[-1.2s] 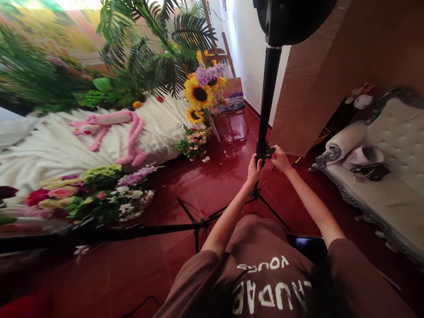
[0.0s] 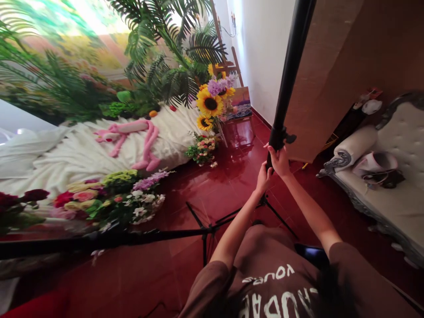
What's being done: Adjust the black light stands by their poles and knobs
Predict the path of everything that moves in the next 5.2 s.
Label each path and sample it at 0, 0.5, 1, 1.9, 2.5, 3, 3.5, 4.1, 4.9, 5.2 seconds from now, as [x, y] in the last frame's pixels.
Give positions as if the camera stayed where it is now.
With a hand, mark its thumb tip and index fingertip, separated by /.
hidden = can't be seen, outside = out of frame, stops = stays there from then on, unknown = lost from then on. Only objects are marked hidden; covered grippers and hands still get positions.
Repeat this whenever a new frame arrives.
black light stand: [277, 139] [277, 134] [278, 135] [278, 134] [279, 134] [250, 184] stops
black light stand: [151, 236] [151, 236] [151, 236] [151, 236] [151, 236] [151, 236] [151, 236] [115, 237] stops
left hand: [271, 168]/[270, 162] [270, 168]/[270, 162] [271, 168]/[270, 163] [271, 168]/[271, 163] [270, 172]/[268, 165] [245, 199]/[245, 197] [204, 208]/[205, 206] [119, 251]/[123, 242] [123, 241]/[129, 234] [123, 241]/[129, 235]
right hand: [268, 149]/[265, 144] [280, 159]/[275, 152] [278, 167]/[274, 160] [276, 162]/[278, 165] [279, 157]/[275, 161] [266, 187]/[265, 190] [215, 202]/[216, 204] unknown

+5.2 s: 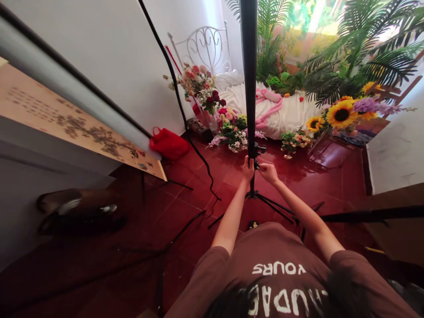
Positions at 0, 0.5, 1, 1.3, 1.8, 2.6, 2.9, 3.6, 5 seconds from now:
black light stand: [252, 151] [251, 150] [250, 149] [249, 141] [249, 123] [252, 123] [252, 123] [251, 125] [310, 156]
right hand: [258, 170]/[264, 172] [252, 157]/[258, 154] [242, 153]/[245, 155] [238, 143]/[246, 149] [237, 131]/[246, 138] [259, 164]/[261, 171] [258, 167]/[265, 169] [264, 171]/[264, 171] [381, 237]/[376, 233]

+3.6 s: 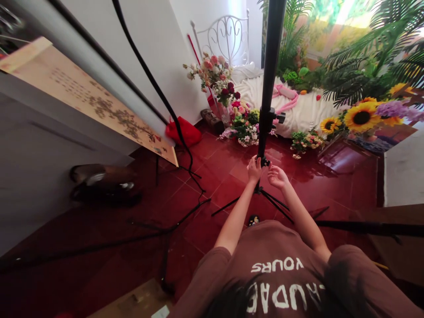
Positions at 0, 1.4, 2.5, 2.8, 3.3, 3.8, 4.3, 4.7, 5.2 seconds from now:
black light stand: [391, 229] [391, 229] outside outside outside outside outside outside [420, 234]
black light stand: [266, 120] [325, 158] stops
left hand: [259, 159]/[258, 158] [356, 220]/[354, 220] [396, 232]/[393, 230] [395, 231]/[392, 229] [393, 232]/[392, 227] [377, 238]/[384, 228] stops
right hand: [272, 168]/[272, 168] [391, 254]/[384, 249] [404, 235]/[399, 242] outside outside outside [401, 229]/[409, 229] [418, 251]/[400, 237] [403, 231]/[389, 237]

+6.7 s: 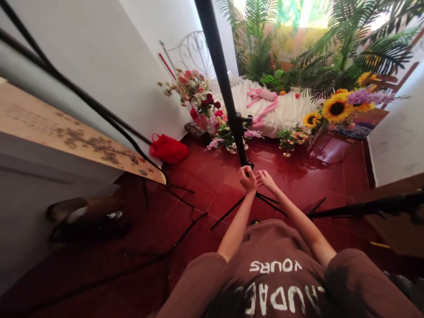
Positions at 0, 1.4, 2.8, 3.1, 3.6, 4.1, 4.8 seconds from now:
black light stand: [236, 125] [240, 126] [241, 150] [241, 150] [242, 150] stops
left hand: [248, 166]/[249, 167] [242, 158]/[244, 157] stops
right hand: [258, 171]/[258, 174] [248, 167]/[255, 168] [233, 148]/[239, 143] [244, 157]/[247, 152] [250, 168]/[251, 167] [251, 162]/[251, 173] [250, 166]/[255, 169]

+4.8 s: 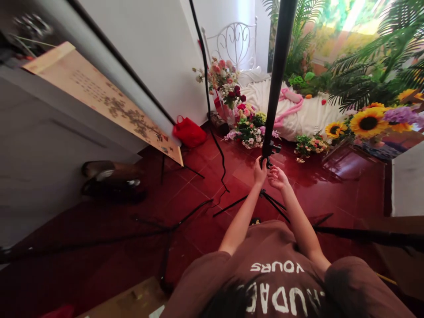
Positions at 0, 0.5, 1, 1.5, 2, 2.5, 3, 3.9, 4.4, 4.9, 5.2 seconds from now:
black light stand: [394, 238] [394, 238] [394, 238] [405, 234] [404, 233] [403, 234] [405, 233] [408, 235] outside outside outside
black light stand: [267, 149] [268, 168] stops
left hand: [264, 159]/[263, 157] [279, 178]/[281, 179] [338, 201]/[339, 201] [404, 245]/[403, 237] [401, 244]/[401, 237] [401, 244]/[399, 238] [405, 245]/[400, 239] [399, 242]/[400, 235] stops
right hand: [271, 167]/[276, 171] [290, 182]/[291, 184] [349, 212]/[344, 212] [406, 256]/[402, 253] outside/[409, 247] [415, 248]/[410, 250] [409, 255]/[410, 249] [399, 227]/[400, 235] outside [410, 255]/[417, 248] [414, 252]/[405, 242]

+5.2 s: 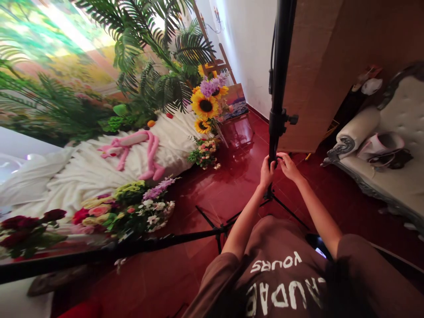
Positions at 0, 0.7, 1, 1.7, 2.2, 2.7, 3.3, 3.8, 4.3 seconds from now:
black light stand: [278, 122] [278, 120] [278, 121] [278, 120] [277, 121] [268, 162] stops
black light stand: [169, 240] [169, 240] [169, 240] [169, 240] [169, 240] [169, 240] [169, 240] [138, 239] [132, 242]
left hand: [273, 161]/[272, 156] [273, 161]/[272, 155] [273, 161]/[273, 156] [273, 161]/[272, 156] [273, 163]/[272, 156] [246, 194]/[250, 194] [180, 238]/[187, 233] [158, 256]/[157, 252] [136, 250]/[146, 240]
right hand: [278, 158]/[275, 156] [276, 150]/[277, 151] [274, 152]/[275, 152] [282, 150]/[277, 156] [281, 147]/[280, 158] unknown

